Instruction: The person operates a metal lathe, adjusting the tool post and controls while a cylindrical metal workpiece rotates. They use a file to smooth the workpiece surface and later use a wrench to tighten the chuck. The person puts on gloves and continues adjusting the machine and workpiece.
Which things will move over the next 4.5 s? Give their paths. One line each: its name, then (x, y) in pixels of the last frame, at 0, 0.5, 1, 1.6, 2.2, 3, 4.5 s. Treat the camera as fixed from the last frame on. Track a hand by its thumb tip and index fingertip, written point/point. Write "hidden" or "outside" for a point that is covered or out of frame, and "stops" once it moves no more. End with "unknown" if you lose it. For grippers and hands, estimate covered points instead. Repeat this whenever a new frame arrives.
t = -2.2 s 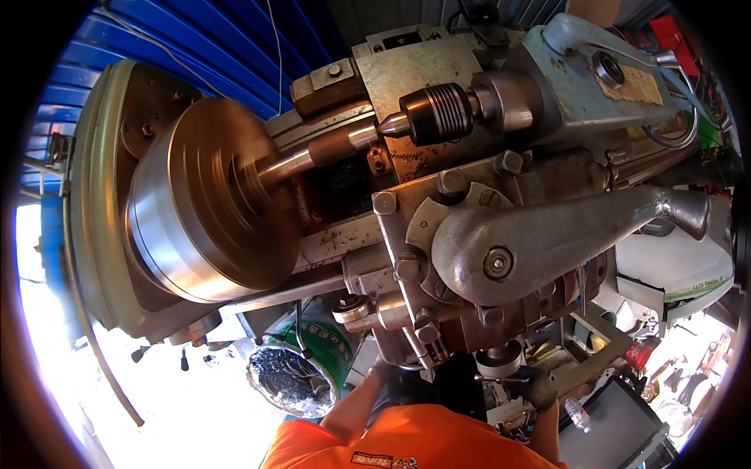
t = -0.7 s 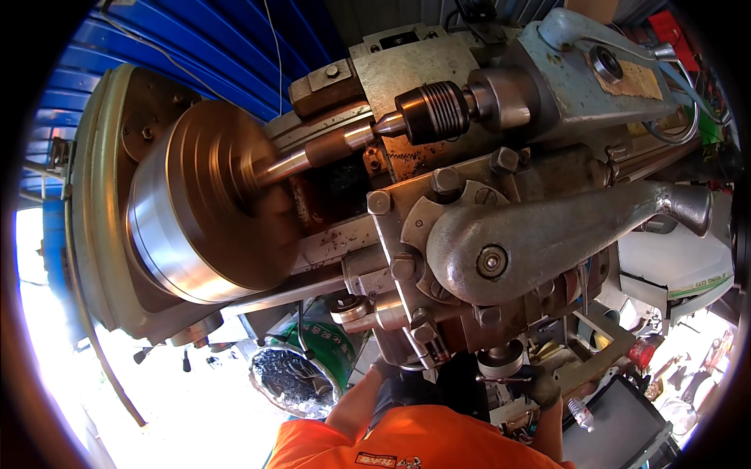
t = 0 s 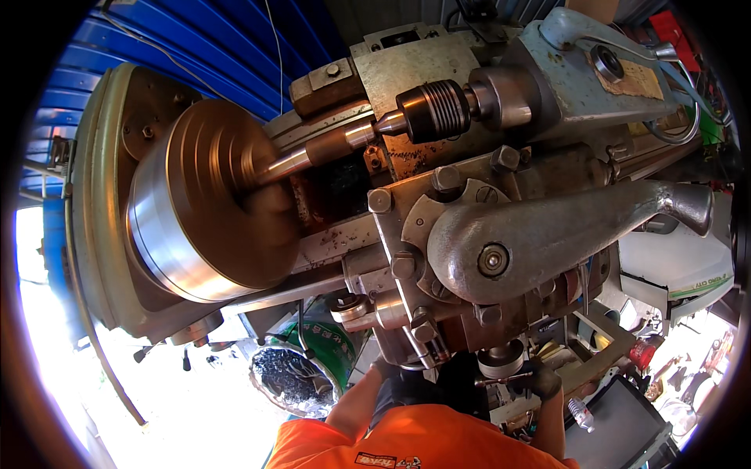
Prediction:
large spoked carriage handwheel: (408, 363) (408, 363) (409, 363) (409, 363) (408, 363) (413, 362) (435, 348)
left hand: (398, 357)/(401, 358) (398, 355)/(401, 357) (396, 352)/(400, 355) (396, 350)/(400, 354) (394, 348)/(399, 353) (399, 352)/(407, 358) (430, 366)/(426, 357)
right hand: (513, 383)/(515, 379) (514, 380)/(513, 377) (513, 381)/(514, 376) (515, 381)/(514, 376) (514, 380)/(513, 376) (513, 381)/(513, 380) (488, 375)/(490, 369)

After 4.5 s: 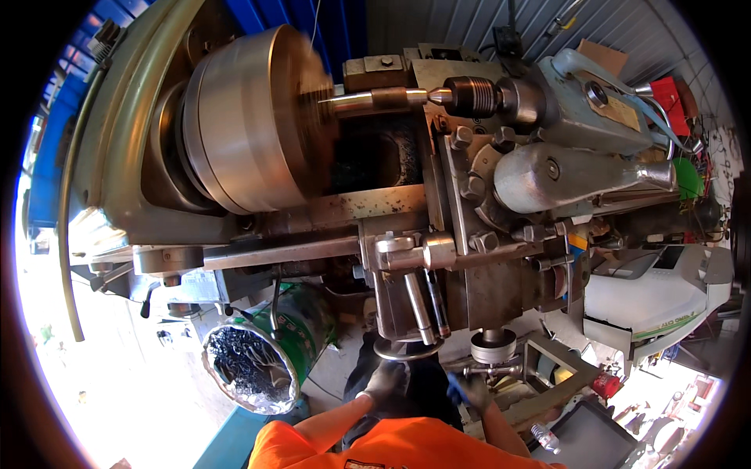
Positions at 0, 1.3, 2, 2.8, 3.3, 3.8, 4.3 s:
large spoked carriage handwheel: (408, 348) (415, 342) (408, 330) (424, 339) stops
left hand: (401, 368)/(397, 359) (455, 343)/(448, 334) (437, 350)/(442, 342) (399, 332)/(397, 341) (385, 339)/(390, 344) (354, 337)/(361, 340) (358, 363)/(362, 356)
right hand: (460, 381)/(462, 376) (492, 359)/(497, 357) (503, 365)/(504, 370) (494, 348)/(505, 341) (476, 424)/(487, 418) outside (493, 453)/(499, 452)

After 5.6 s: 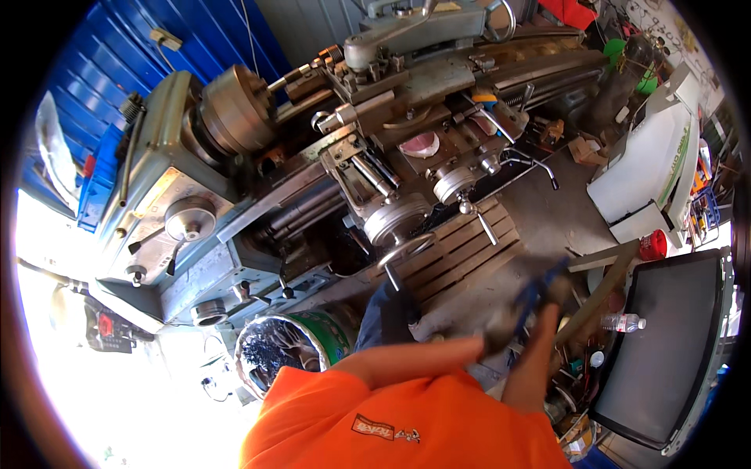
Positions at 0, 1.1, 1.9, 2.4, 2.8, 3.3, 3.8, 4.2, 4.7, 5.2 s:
reddish sandpaper strip: (419, 145) (419, 145) (419, 145) (419, 145) (419, 145) (415, 147) (384, 99) (298, 76) (284, 62) (288, 78)
pair of grey and blue work gloves: (528, 303) (469, 319) (526, 328) (596, 377) (596, 377) (596, 377) hidden hidden hidden hidden
left hand: (519, 313)/(526, 297) (494, 299)/(501, 311) (527, 345)/(533, 349) (462, 280)/(461, 280) (403, 147)/(396, 135) (414, 161)/(405, 150) (399, 138)/(394, 143) (318, 107)/(317, 115) (294, 235)/(300, 237) (300, 242)/(306, 246)
right hand: (550, 257)/(546, 265) (492, 321)/(506, 307) (529, 354)/(535, 350) (613, 407)/(618, 407) (556, 274)/(559, 268) (466, 214)/(471, 208) (399, 144)/(388, 110) (330, 109)/(314, 88) (297, 70)/(292, 62) (300, 83)/(299, 77)

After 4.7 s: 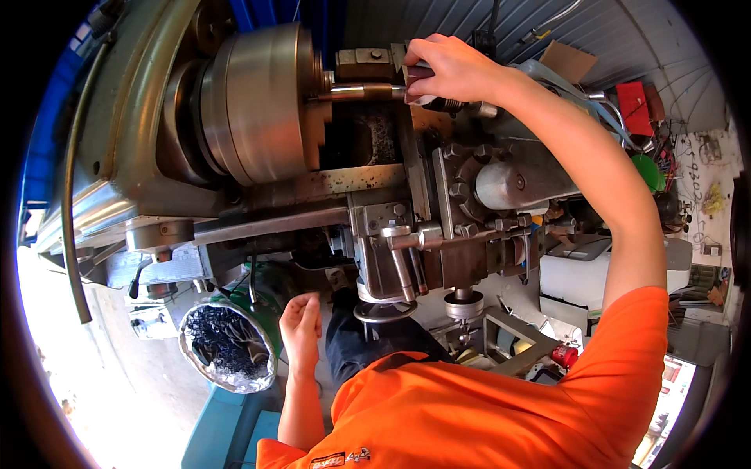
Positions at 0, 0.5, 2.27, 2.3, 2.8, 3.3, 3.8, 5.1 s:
reddish sandpaper strip: (419, 84) (403, 100) (401, 102) (400, 102) (403, 102) (402, 102) (422, 89) (402, 100)
right hand: (417, 88)/(416, 65) (404, 99)/(404, 83) (403, 100)/(407, 94) (403, 100)/(406, 95) (405, 103)/(405, 96) (404, 100)/(405, 94) (428, 79)/(430, 64) (408, 94)/(407, 91)

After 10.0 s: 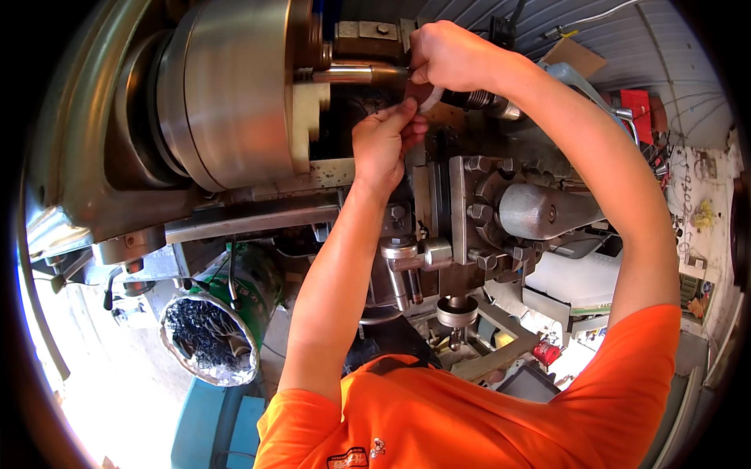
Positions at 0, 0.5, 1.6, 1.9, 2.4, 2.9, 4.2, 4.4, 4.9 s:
reddish sandpaper strip: (421, 94) (419, 94) (503, 359) (472, 340) (513, 251) stops
left hand: (410, 102)/(415, 109) (408, 101)/(414, 107) (458, 358)/(454, 354) (442, 349)/(437, 344) (385, 354)/(377, 343) (247, 298)/(224, 295) (298, 302)/(291, 302) (308, 306)/(302, 305) (308, 319)/(303, 318)
right hand: (421, 79)/(427, 77) (421, 78)/(425, 77) (532, 337)/(552, 311) (473, 340)/(471, 342) (518, 260)/(513, 263) (467, 337)/(467, 340) (415, 368)/(414, 367) (423, 359)/(423, 358) (442, 342)/(444, 340)

